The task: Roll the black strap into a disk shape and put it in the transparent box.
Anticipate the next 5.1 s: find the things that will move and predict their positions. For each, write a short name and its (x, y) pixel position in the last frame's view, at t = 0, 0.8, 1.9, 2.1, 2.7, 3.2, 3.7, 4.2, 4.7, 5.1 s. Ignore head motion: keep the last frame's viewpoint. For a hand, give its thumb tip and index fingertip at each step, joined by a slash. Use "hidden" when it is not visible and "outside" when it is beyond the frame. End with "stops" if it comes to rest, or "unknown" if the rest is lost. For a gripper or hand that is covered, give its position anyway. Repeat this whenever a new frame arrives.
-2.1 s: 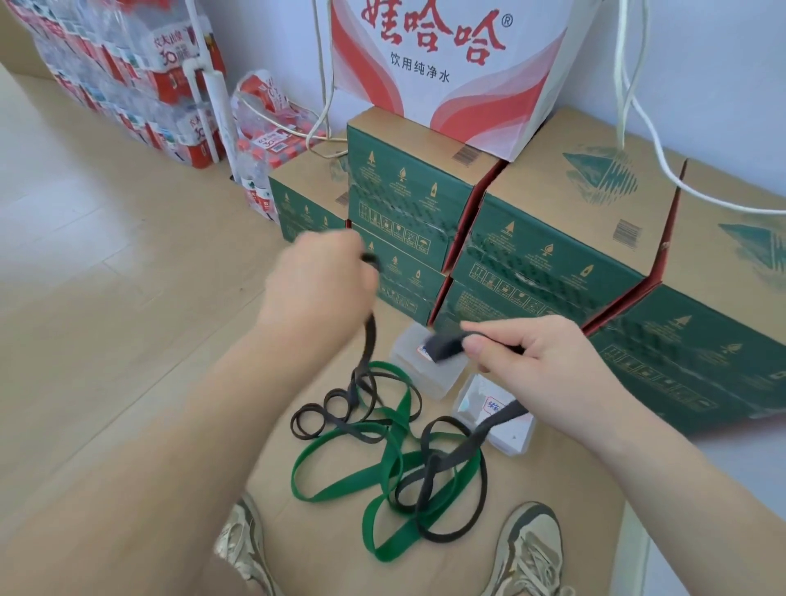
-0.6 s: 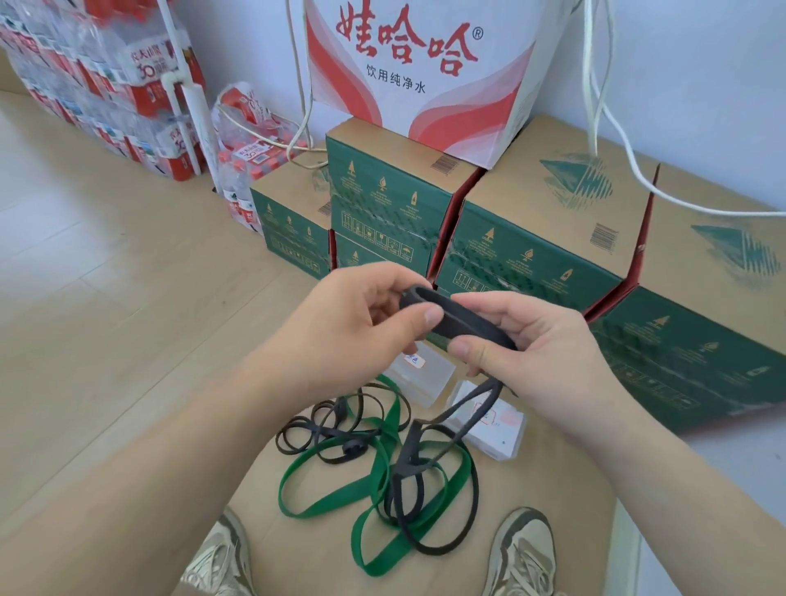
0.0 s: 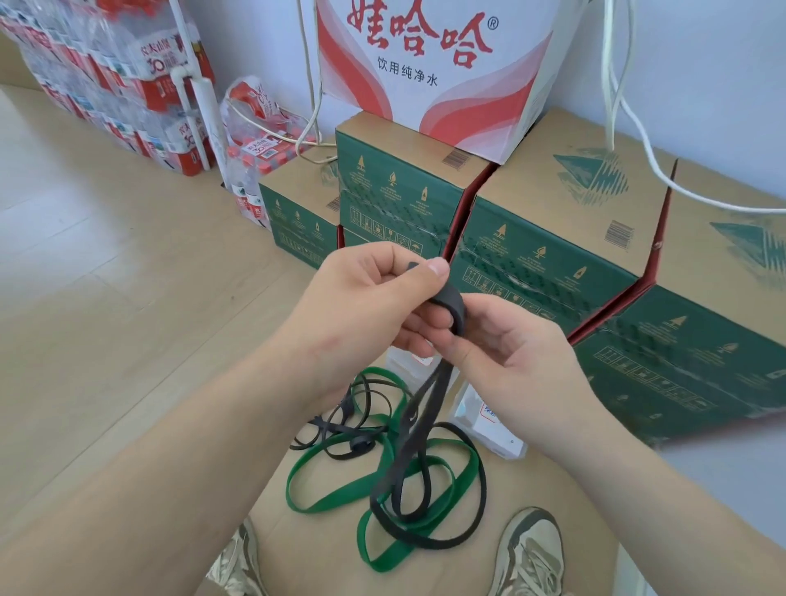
wide black strap: (436, 387) (488, 390) (463, 388) (480, 390) (484, 384) (483, 391) (485, 384) (504, 382) (475, 375) (486, 366)
left hand: (437, 267)/(437, 292) (455, 325)/(463, 287) (438, 292)/(449, 288) (454, 299)/(466, 291) (441, 290)/(456, 276) (451, 308)/(466, 294) (457, 315)/(460, 309) (462, 315)/(470, 290) (446, 304)/(452, 293) (460, 302)/(449, 294)
right hand: (437, 346)/(432, 315) (483, 319)/(461, 298) (451, 323)/(461, 311) (462, 317)/(471, 309) (468, 312)/(469, 312) (482, 310)/(486, 314) (484, 306)/(474, 305) (486, 306)/(484, 315) (473, 318)/(467, 311) (485, 317)/(483, 306)

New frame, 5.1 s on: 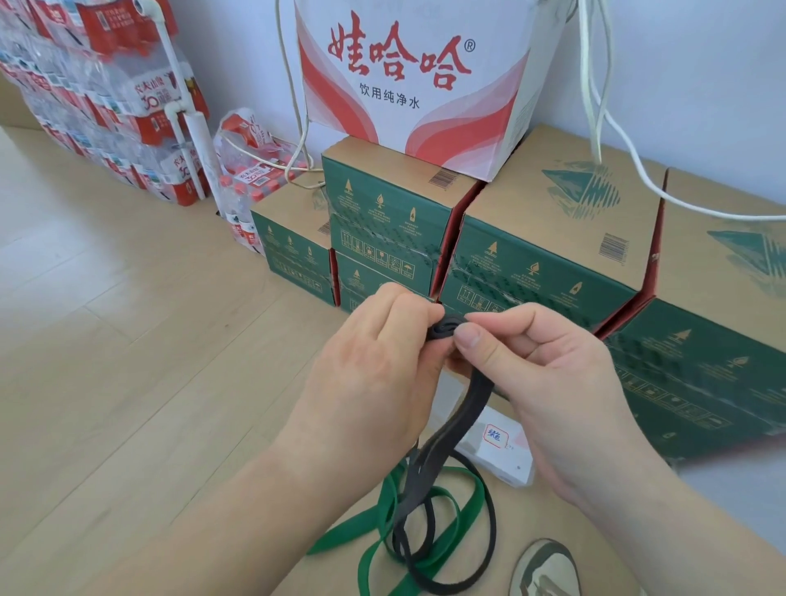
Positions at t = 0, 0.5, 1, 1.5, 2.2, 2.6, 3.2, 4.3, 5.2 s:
wide black strap: (473, 399) (477, 406) (483, 416) (457, 361) (464, 355) (459, 356) (448, 352) (472, 341) (462, 349)
left hand: (442, 330)/(431, 321) (463, 359)/(442, 353) (457, 362)/(457, 321) (470, 360)/(414, 353) (446, 357)/(461, 315) (453, 360)/(463, 311) (477, 373)/(415, 348) (459, 360)/(434, 342) (460, 373)/(459, 319)
right hand: (468, 346)/(467, 333) (469, 333)/(467, 329) (460, 348)/(454, 318) (477, 356)/(453, 333) (476, 338)/(449, 341) (481, 339)/(465, 339) (466, 359)/(462, 333) (483, 342)/(473, 317) (476, 349)/(467, 322)

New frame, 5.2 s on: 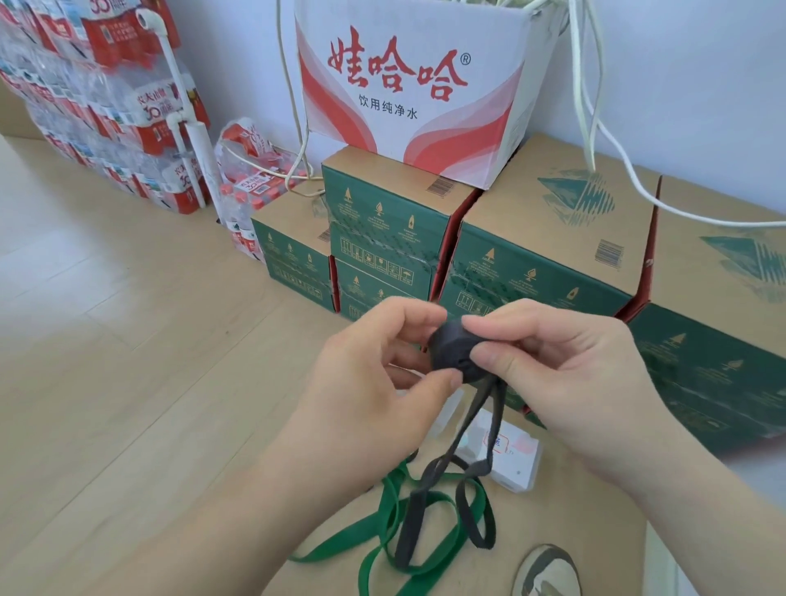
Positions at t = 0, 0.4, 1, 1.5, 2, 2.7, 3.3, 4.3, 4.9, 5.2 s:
wide black strap: (459, 353) (452, 361) (454, 352) (462, 327) (464, 338) (462, 342) (459, 333) (452, 305) (454, 356) (455, 361)
left hand: (458, 377)/(456, 324) (444, 373)/(464, 335) (449, 366)/(449, 314) (449, 344)/(433, 304) (450, 344)/(465, 296) (439, 342)/(441, 281) (428, 331)/(439, 296) (424, 318)/(419, 294) (433, 356)/(451, 301) (439, 356)/(463, 318)
right hand: (473, 353)/(465, 327) (459, 377)/(468, 350) (477, 342)/(453, 333) (488, 337)/(495, 306) (494, 335)/(475, 334) (485, 337)/(480, 321) (485, 343)/(487, 309) (483, 330)/(499, 301) (484, 352)/(465, 336) (478, 352)/(464, 331)

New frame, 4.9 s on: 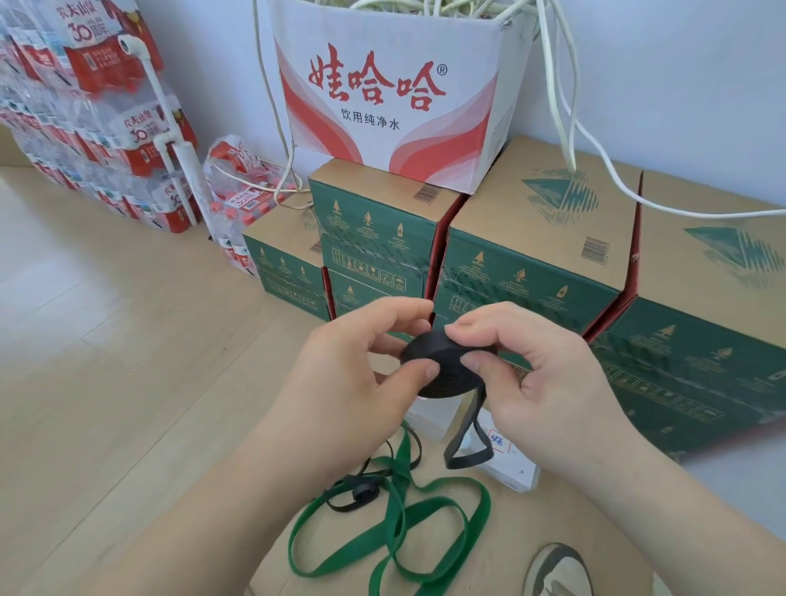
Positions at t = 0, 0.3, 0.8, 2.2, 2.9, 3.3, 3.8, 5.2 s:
wide black strap: (445, 364) (445, 369) (443, 372) (444, 356) (450, 357) (440, 357) (441, 359) (454, 351)
left hand: (424, 365)/(438, 310) (430, 364)/(450, 326) (420, 374)/(447, 333) (419, 348)/(441, 306) (420, 353)/(430, 310) (421, 349)/(419, 287) (418, 343)/(422, 314) (417, 349)/(437, 306)
right hand: (475, 357)/(454, 343) (469, 358)/(452, 339) (463, 362)/(455, 350) (466, 350)/(479, 332) (484, 350)/(453, 317) (473, 352)/(467, 314) (474, 346)/(474, 306) (488, 331)/(485, 305)

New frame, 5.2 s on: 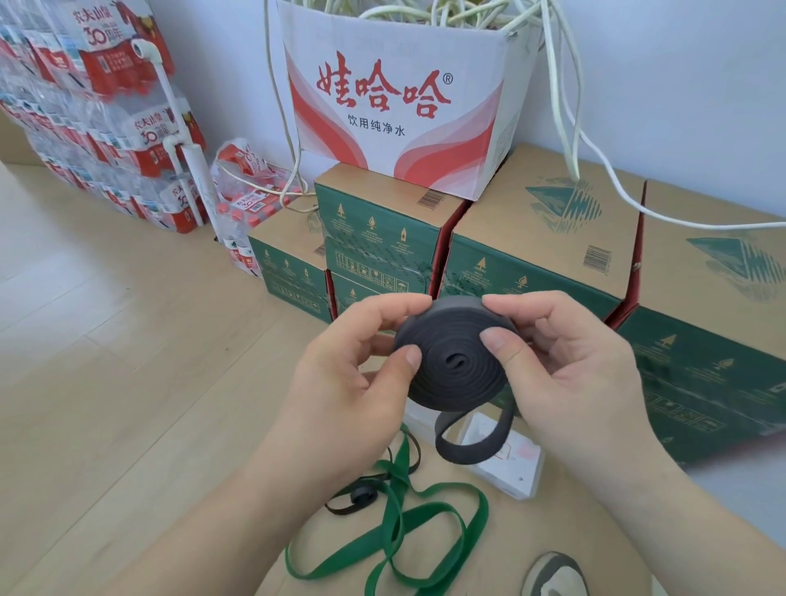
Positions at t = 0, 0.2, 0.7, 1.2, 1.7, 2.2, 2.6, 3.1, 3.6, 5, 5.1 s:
wide black strap: (453, 355) (454, 378) (455, 373) (449, 382) (439, 353) (447, 382) (449, 367) (448, 388) (437, 378) (438, 402) (439, 400)
left hand: (416, 352)/(437, 310) (434, 361)/(435, 334) (432, 356)/(431, 331) (425, 356)/(433, 326) (398, 336)/(428, 288) (424, 355)/(443, 329) (419, 350)/(425, 323) (430, 367)/(441, 341) (408, 352)/(439, 319) (416, 373)/(441, 344) (417, 370)/(443, 337)
right hand: (487, 336)/(485, 310) (479, 351)/(464, 334) (484, 344)/(469, 331) (477, 349)/(471, 334) (477, 341)/(482, 311) (463, 355)/(455, 333) (474, 354)/(477, 324) (457, 377)/(449, 344) (462, 361)/(463, 326) (458, 380)/(464, 341) (457, 375)/(466, 344)

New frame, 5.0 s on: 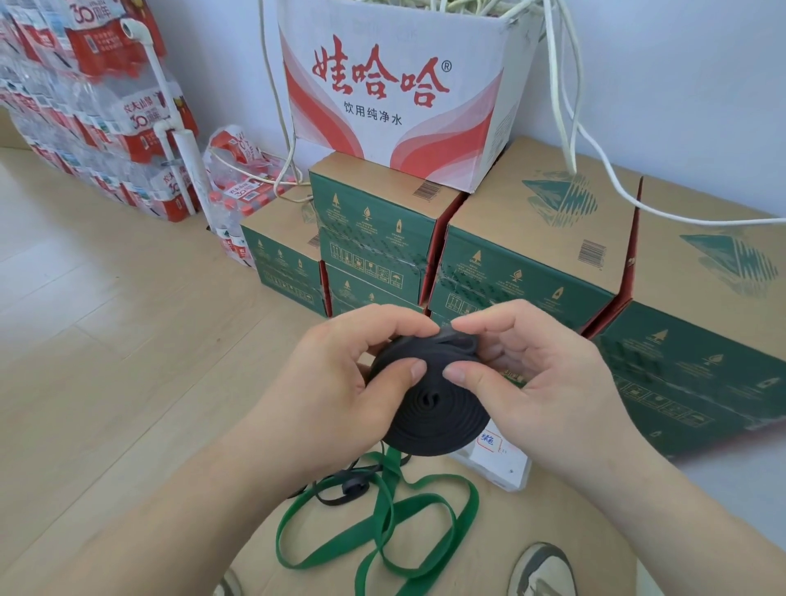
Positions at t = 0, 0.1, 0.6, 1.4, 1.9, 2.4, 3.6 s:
wide black strap: (431, 393) (432, 391) (436, 389) (354, 404) (381, 411) (368, 409) (416, 385)
transparent plastic box: (421, 422) (421, 422) (421, 422) (421, 422) (409, 396) (405, 395) (415, 385)
left hand: (410, 363)/(435, 335) (411, 360)/(438, 328) (431, 357)/(446, 331) (353, 378)/(358, 370) (377, 391)/(382, 383) (361, 393)/(367, 382) (408, 378)/(419, 373)
right hand: (451, 371)/(458, 332) (451, 367)/(461, 335) (455, 364)/(458, 343) (386, 375)/(393, 375) (406, 418)/(414, 394) (403, 417)/(414, 397) (424, 347)/(422, 348)

